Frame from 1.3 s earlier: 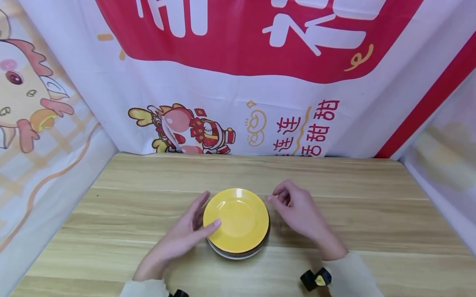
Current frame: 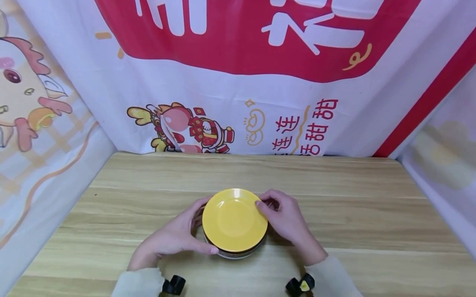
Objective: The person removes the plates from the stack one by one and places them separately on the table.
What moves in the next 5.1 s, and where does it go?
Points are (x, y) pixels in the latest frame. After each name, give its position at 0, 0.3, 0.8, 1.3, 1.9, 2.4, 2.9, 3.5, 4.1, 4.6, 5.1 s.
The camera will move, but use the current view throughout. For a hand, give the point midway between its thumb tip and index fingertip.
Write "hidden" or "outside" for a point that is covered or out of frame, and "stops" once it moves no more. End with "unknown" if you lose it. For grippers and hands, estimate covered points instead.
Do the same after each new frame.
plain yellow plate: (235, 219) (236, 220) (235, 219) (236, 219) (236, 218) (240, 216) (241, 215) (245, 214) (248, 213) (248, 214) (250, 210)
right hand: (253, 202) (253, 201) (253, 201) (253, 201) (254, 202) (256, 200) (258, 199) (261, 198) (264, 196) stops

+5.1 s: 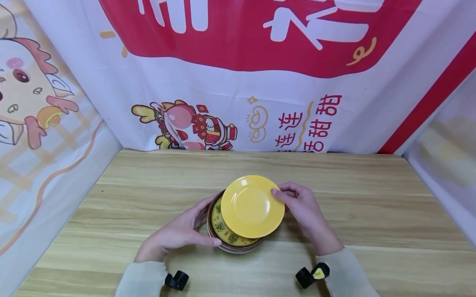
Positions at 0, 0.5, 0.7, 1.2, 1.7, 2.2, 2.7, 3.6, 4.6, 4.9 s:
plain yellow plate: (253, 206) (252, 205) (252, 205) (255, 201) (258, 199) (292, 182) (328, 173) (364, 176) (382, 178) (383, 179)
right hand: (269, 190) (268, 189) (269, 188) (272, 186) (275, 185) (310, 178) (344, 177) (379, 183) (400, 188) (399, 191)

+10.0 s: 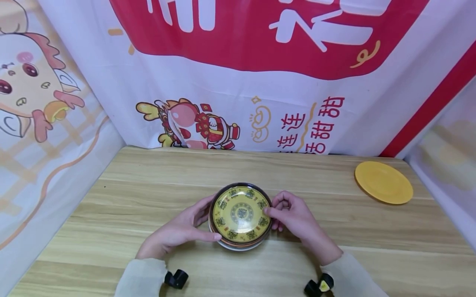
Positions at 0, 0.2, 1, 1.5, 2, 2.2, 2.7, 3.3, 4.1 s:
yellow patterned plate with dark rim: (242, 214) (241, 214) (242, 214) (242, 214) (243, 214) (243, 214) (243, 213) (244, 213) (251, 212)
right hand: (264, 208) (264, 208) (265, 208) (264, 208) (265, 208) (265, 208) (265, 206) (266, 205) (270, 202)

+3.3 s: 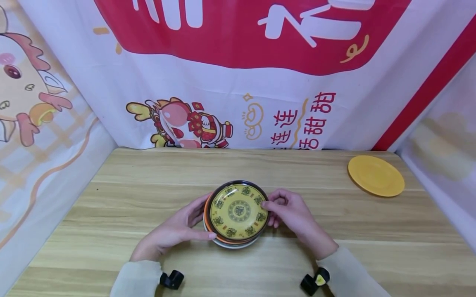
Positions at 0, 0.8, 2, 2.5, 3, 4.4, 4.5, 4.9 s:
yellow patterned plate with dark rim: (239, 211) (245, 210) (247, 207) (251, 200) (259, 191) (301, 172) (303, 171) (311, 169)
right hand: (260, 203) (264, 199) (266, 195) (271, 191) (279, 187) (314, 180) (316, 180) (323, 179)

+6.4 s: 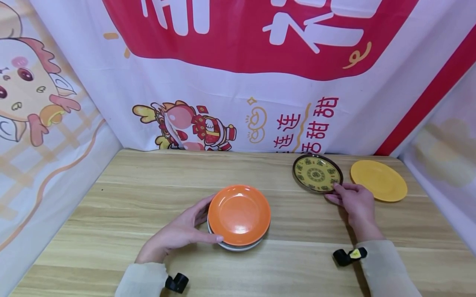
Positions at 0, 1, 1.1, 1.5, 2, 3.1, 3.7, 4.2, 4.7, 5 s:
orange plate: (239, 215) (239, 215) (239, 215) (239, 215) (239, 215) (246, 214) (248, 208) (259, 180) (265, 169) (264, 168)
right hand: (334, 183) (310, 181) (299, 184) (266, 201) (261, 208) (265, 207) (268, 202) (277, 184) (279, 178) (277, 177)

